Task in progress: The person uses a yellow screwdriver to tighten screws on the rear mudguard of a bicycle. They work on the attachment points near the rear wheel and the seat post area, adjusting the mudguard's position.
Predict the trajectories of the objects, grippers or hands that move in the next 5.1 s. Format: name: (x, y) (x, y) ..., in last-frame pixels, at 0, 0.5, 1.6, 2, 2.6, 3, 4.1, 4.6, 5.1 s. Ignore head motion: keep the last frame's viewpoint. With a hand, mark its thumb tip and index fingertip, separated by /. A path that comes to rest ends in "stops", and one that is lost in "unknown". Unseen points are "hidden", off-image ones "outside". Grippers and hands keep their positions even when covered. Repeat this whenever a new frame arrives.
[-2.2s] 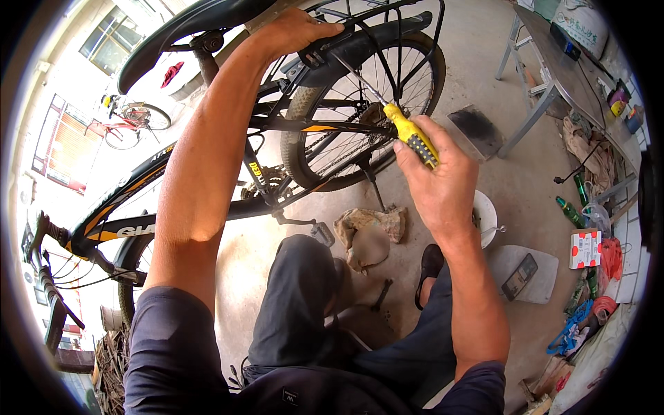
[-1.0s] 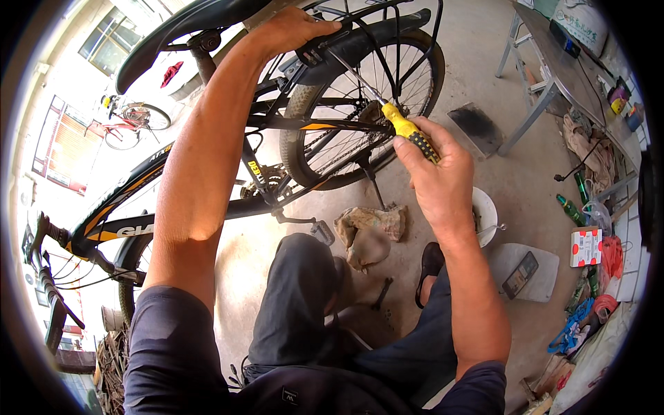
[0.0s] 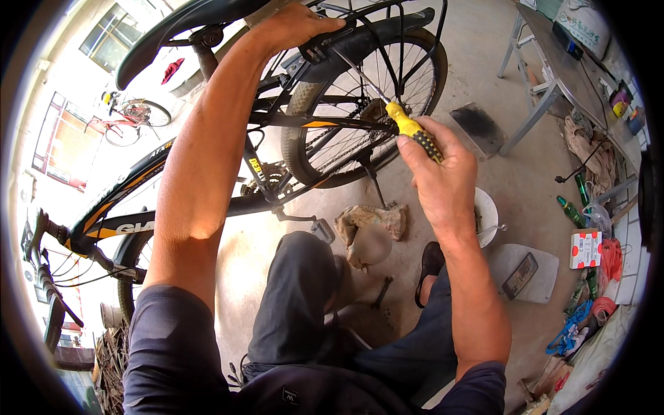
yellow-handled screwdriver: (397, 113) (397, 112) (404, 124) (419, 196) (358, 267) stops
left hand: (340, 28)/(320, 36) (336, 39)/(319, 36) (323, 34)/(313, 20) (312, 141)/(307, 122) (272, 229)/(268, 218) (258, 221)/(255, 215) (259, 213)/(255, 209) stops
right hand: (405, 139)/(411, 128) (405, 143)/(418, 115) (417, 151)/(425, 137) (425, 208)/(429, 202) (414, 237)/(418, 217) (510, 297)/(511, 299) (519, 288)/(520, 295) (499, 283)/(519, 291) (506, 284)/(519, 297)

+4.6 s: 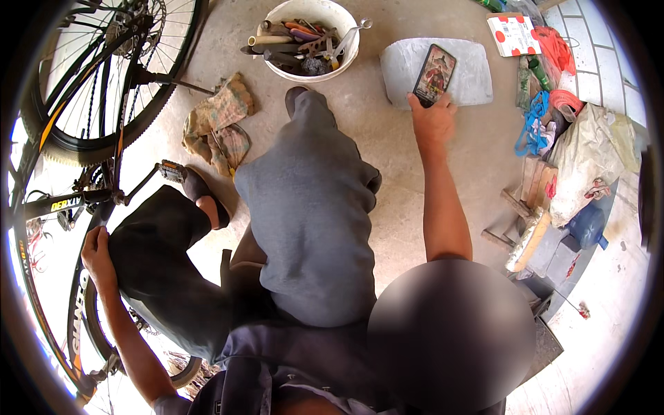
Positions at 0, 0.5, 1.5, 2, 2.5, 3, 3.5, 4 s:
dark open-end wrench: (276, 177) (276, 177) (276, 177) (276, 177) (276, 177) (277, 172) (275, 142) (276, 145)
left hand: (101, 229)/(101, 227) (101, 230)/(101, 229) (98, 236)/(98, 234) (98, 236)/(99, 234) (101, 242)/(103, 240) (100, 247)/(103, 242) stops
right hand: (410, 97)/(445, 97) (421, 94)/(448, 105) (334, 175)/(340, 172) (322, 172)/(328, 170) (293, 173)/(301, 171) (287, 180)/(295, 177) (270, 170)/(278, 166) (245, 201)/(237, 185)

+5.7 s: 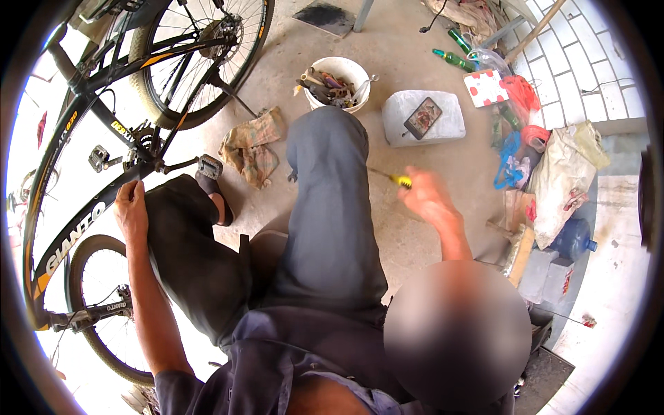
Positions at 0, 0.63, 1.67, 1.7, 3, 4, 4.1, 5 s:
yellow-handled screwdriver: (396, 179) (228, 111) (240, 129) (239, 130) (235, 138) hidden hidden (218, 134)
left hand: (139, 184)/(137, 183) (139, 187)/(137, 187) (425, 284)/(446, 273) (423, 286)/(445, 276) (197, 145)/(194, 143) (206, 132)/(206, 130) (206, 133)/(204, 131) (210, 133)/(211, 129)
right hand: (402, 188)/(407, 178) (237, 114)/(243, 108) (247, 128)/(247, 123) (249, 128)/(249, 123) (249, 135)/(247, 135) (224, 132)/(223, 134) (222, 131)/(220, 132) (234, 134)/(233, 133)

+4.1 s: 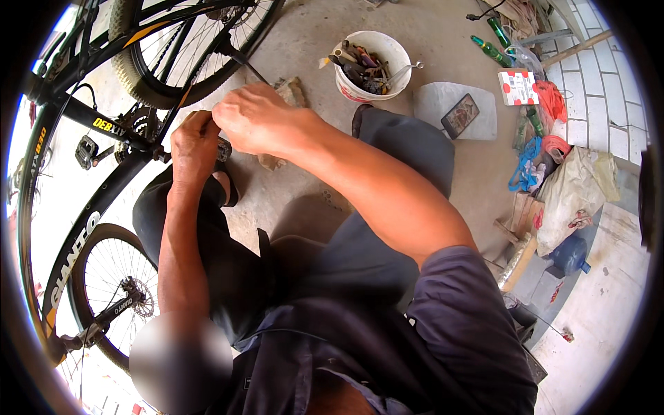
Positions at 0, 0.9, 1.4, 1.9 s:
yellow-handled screwdriver: hidden (237, 130) (249, 128) (244, 117)
left hand: (215, 121)/(213, 118) (222, 123)/(222, 117) (191, 55)/(185, 51) (139, 47)/(129, 44)
right hand: (238, 123)/(235, 124) (253, 127)/(251, 123) (258, 134)/(259, 121) (259, 116)/(255, 103)

